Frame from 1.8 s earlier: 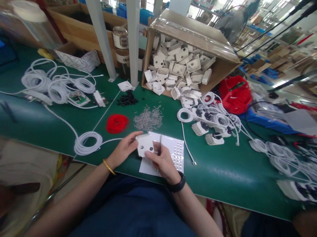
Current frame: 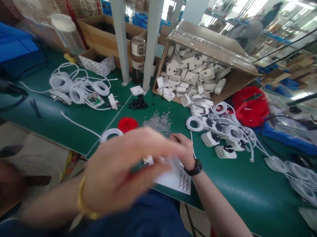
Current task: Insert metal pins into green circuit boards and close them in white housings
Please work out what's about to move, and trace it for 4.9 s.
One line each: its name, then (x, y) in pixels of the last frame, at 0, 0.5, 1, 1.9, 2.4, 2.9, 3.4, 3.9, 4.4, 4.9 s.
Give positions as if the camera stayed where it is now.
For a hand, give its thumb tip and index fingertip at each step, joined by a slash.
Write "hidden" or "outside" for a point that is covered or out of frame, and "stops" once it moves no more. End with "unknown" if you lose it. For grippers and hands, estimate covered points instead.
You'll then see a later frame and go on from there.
white plastic housing cover: hidden (161, 142) (161, 142) (151, 158) (153, 159) (153, 159) stops
circuit board unit with coiled white cable: hidden hidden (148, 152) (152, 154) stops
black metal tweezers: (176, 139) (157, 116) (171, 134) (162, 148) (165, 144) (171, 148) (173, 129) (172, 160) (161, 164) (158, 159)
right hand: (172, 139)/(169, 139) (156, 119)/(154, 119) (162, 136)/(162, 138) (158, 149)/(154, 148) (159, 148)/(156, 149) (169, 145)/(163, 141) (173, 133)/(172, 134) (166, 161)/(165, 158) (162, 164)/(157, 164) (155, 164)/(156, 145)

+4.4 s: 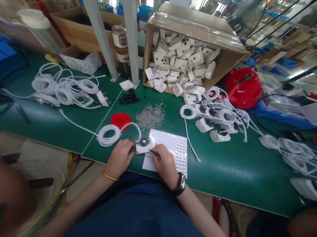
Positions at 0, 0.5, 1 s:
black metal tweezers: (155, 153) (152, 150) (150, 147)
left hand: (135, 152)/(135, 150) (135, 154)/(135, 157) (140, 158)/(141, 159)
right hand: (157, 153)/(151, 154) (149, 154)/(149, 136) (148, 153)/(147, 138)

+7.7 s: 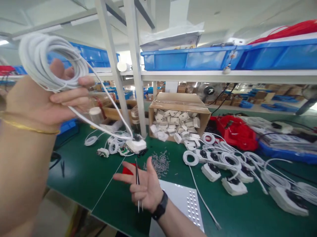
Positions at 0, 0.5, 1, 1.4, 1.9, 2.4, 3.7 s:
circuit board unit with coiled white cable: hidden (160, 186) (151, 201) (148, 208) (149, 209) stops
black metal tweezers: (138, 184) (146, 194) (152, 202) (149, 203) (154, 201) (163, 195) (160, 145)
right hand: (150, 155)/(125, 164) (162, 198)/(161, 180) (161, 211)/(152, 185) (159, 212)/(148, 191) (147, 203)/(148, 196) (155, 200)/(155, 196) (161, 149)/(162, 149)

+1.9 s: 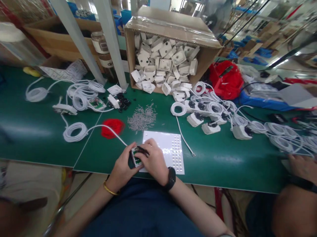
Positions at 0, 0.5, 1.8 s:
black metal tweezers: (142, 151) (151, 145) (147, 96)
left hand: (138, 162)/(134, 144) (141, 161)/(140, 147) (140, 159)/(140, 145)
right hand: (136, 153)/(135, 148) (143, 150)/(143, 147) (148, 101)/(148, 101)

